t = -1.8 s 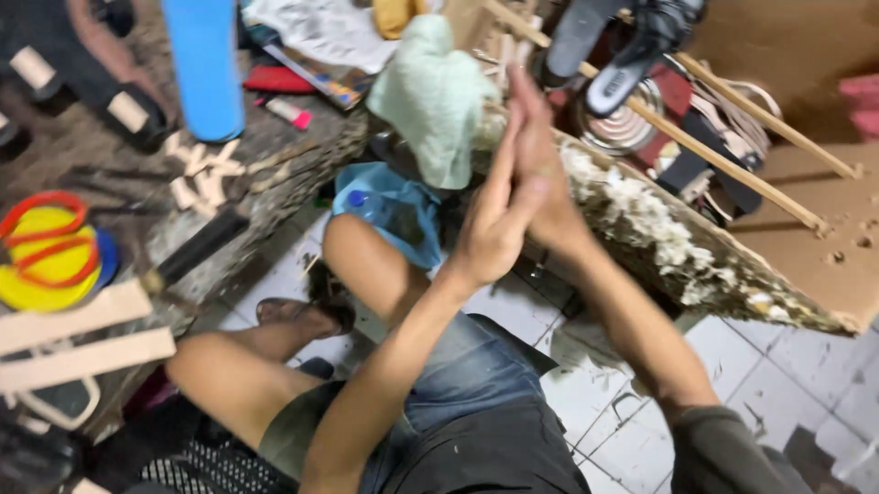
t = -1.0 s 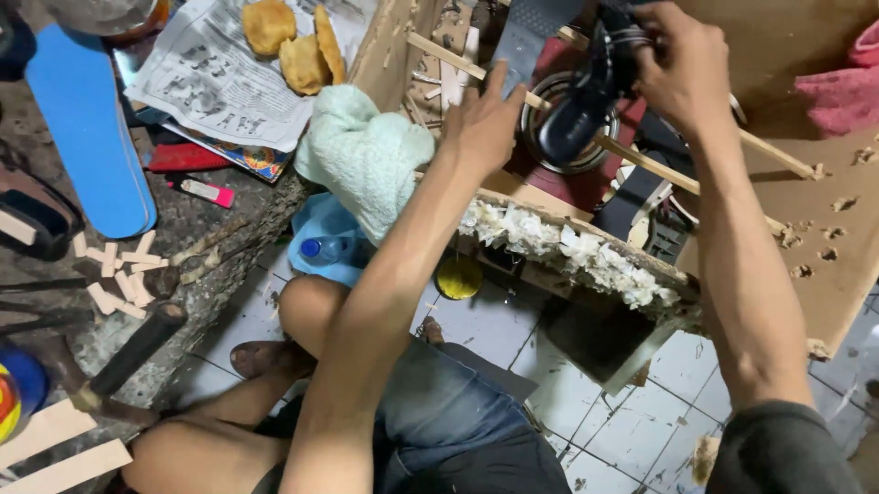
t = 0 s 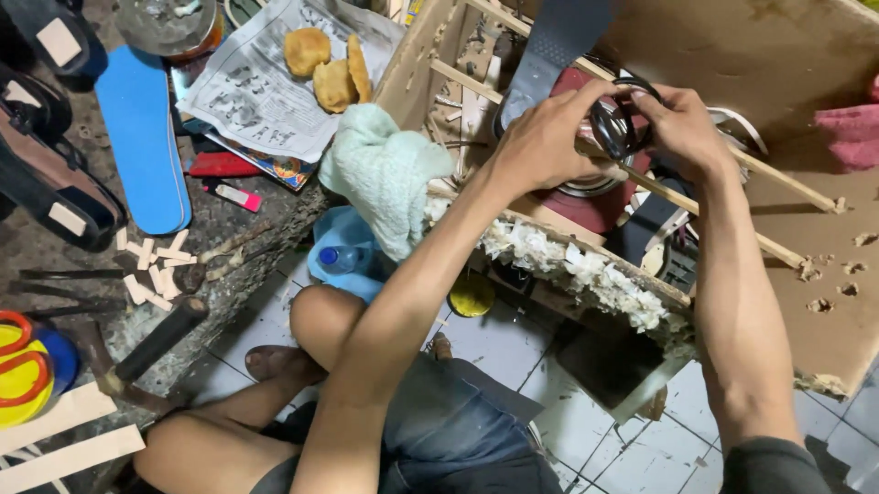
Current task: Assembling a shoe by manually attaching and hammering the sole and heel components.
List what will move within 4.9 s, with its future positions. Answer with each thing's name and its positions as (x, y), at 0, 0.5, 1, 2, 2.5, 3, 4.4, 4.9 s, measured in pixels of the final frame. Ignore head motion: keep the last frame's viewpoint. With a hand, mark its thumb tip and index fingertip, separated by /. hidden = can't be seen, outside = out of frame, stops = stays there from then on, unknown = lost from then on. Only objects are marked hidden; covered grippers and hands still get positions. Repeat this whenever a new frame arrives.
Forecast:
black strappy sandal upper with pink underside: (615, 123) (612, 129) (620, 130) hidden hidden (662, 114) (635, 135) (654, 127)
left hand: (613, 176)/(619, 92) (560, 153)/(607, 109) (549, 145)/(595, 102) (548, 140)/(577, 110) (553, 163)/(580, 128) (575, 146)/(602, 69) (562, 142)/(591, 81) (545, 140)/(578, 88)

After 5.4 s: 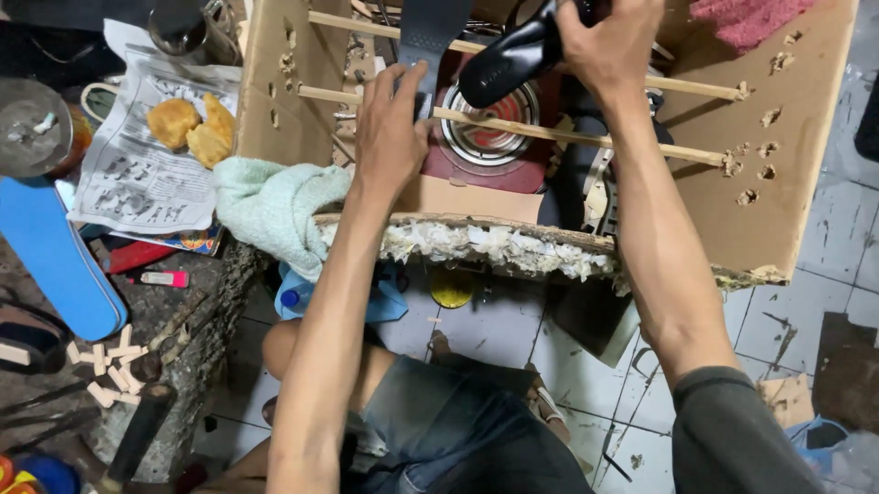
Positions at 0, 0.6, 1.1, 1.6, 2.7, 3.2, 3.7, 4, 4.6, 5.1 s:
black strappy sandal upper with pink underside: (455, 170) (360, 339) (329, 473) outside (329, 477) (337, 471) outside outside (303, 488) (304, 486)
hammer with black handle: (135, 442) (135, 442) (135, 442) (136, 451) (290, 415) (329, 409) (322, 420) (333, 431) (384, 436) (399, 422)
left hand: (428, 123)/(423, 66) (351, 395)/(312, 366) (312, 460)/(304, 445) outside/(283, 486) (291, 478)/(298, 471) (302, 477)/(303, 470) outside outside outside outside

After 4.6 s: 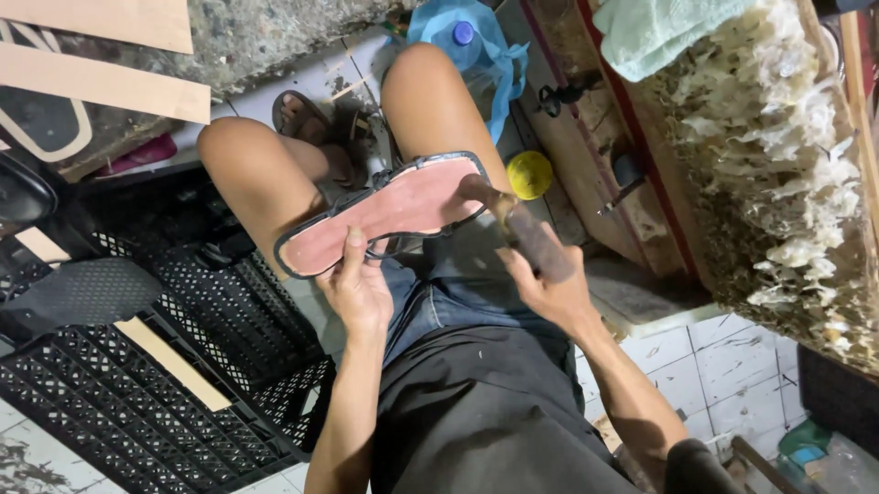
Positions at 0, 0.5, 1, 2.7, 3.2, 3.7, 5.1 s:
black strappy sandal upper with pink underside: (385, 214) (384, 212) (380, 212) (363, 200) (370, 206) stops
hammer with black handle: (525, 236) (595, 237) (533, 247) (295, 26) stops
small beige strip: hidden hidden hidden hidden (254, 122) (289, 185) (294, 225)
left hand: (357, 238)/(337, 228) (354, 240)/(331, 230) (353, 240)/(331, 232) (268, 206)/(207, 192) (259, 134)/(259, 114) (292, 183)/(294, 178) (308, 267)/(312, 227)
right hand: (515, 257)/(521, 240) (577, 236)/(545, 265) (517, 258)/(510, 288) unknown

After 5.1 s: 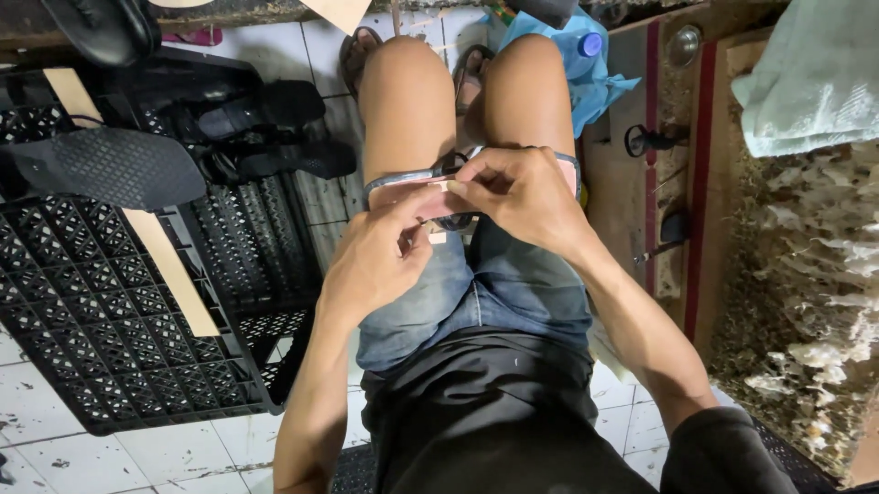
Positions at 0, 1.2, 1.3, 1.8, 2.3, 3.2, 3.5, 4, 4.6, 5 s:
black strappy sandal upper with pink underside: (464, 195) (464, 195) (464, 195) (464, 195) (471, 185) (586, 263) (677, 269) (759, 274) (755, 268) (669, 294)
black outsole with block heel: hidden hidden hidden hidden hidden hidden hidden hidden outside (878, 326)
small beige strip: (439, 184) (444, 179) (444, 179) (444, 179) (444, 179) (632, 270) (764, 274) (875, 267) (866, 260) hidden
small beige strip: (435, 237) (451, 215) (450, 209) (445, 202) (510, 222) (670, 272) (798, 288) outside outside hidden
left hand: (424, 231)/(445, 191) (444, 217)/(442, 203) (442, 211)/(440, 199) (430, 199)/(421, 192) (426, 197)/(439, 185) (662, 200)/(661, 172) (843, 217)/(835, 208) outside outside (848, 212)/(801, 221)
right hand: (461, 188)/(456, 186) (459, 215)/(452, 209) (460, 210)/(452, 207) (464, 203)/(484, 192) (455, 191)/(452, 181) (687, 246)/(728, 197) (841, 252)/(862, 227) unknown

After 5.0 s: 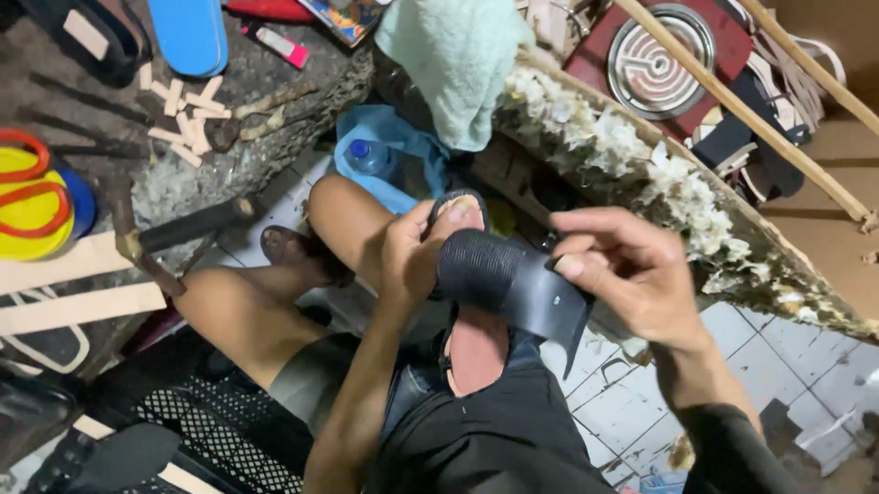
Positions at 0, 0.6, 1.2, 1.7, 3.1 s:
black strappy sandal upper with pink underside: (474, 313) (327, 400) (277, 453) (312, 435) (312, 443)
black outsole with block heel: (519, 285) (409, 432) (344, 454) (352, 455) (351, 461)
left hand: (456, 209)/(464, 221) (300, 345)/(304, 331) (247, 432)/(278, 373) (262, 435)/(291, 378) (313, 457)/(267, 405)
right hand: (563, 267)/(555, 221) (395, 402)/(372, 359) (376, 414)/(348, 357) (382, 419)/(355, 364) (383, 427)/(356, 377)

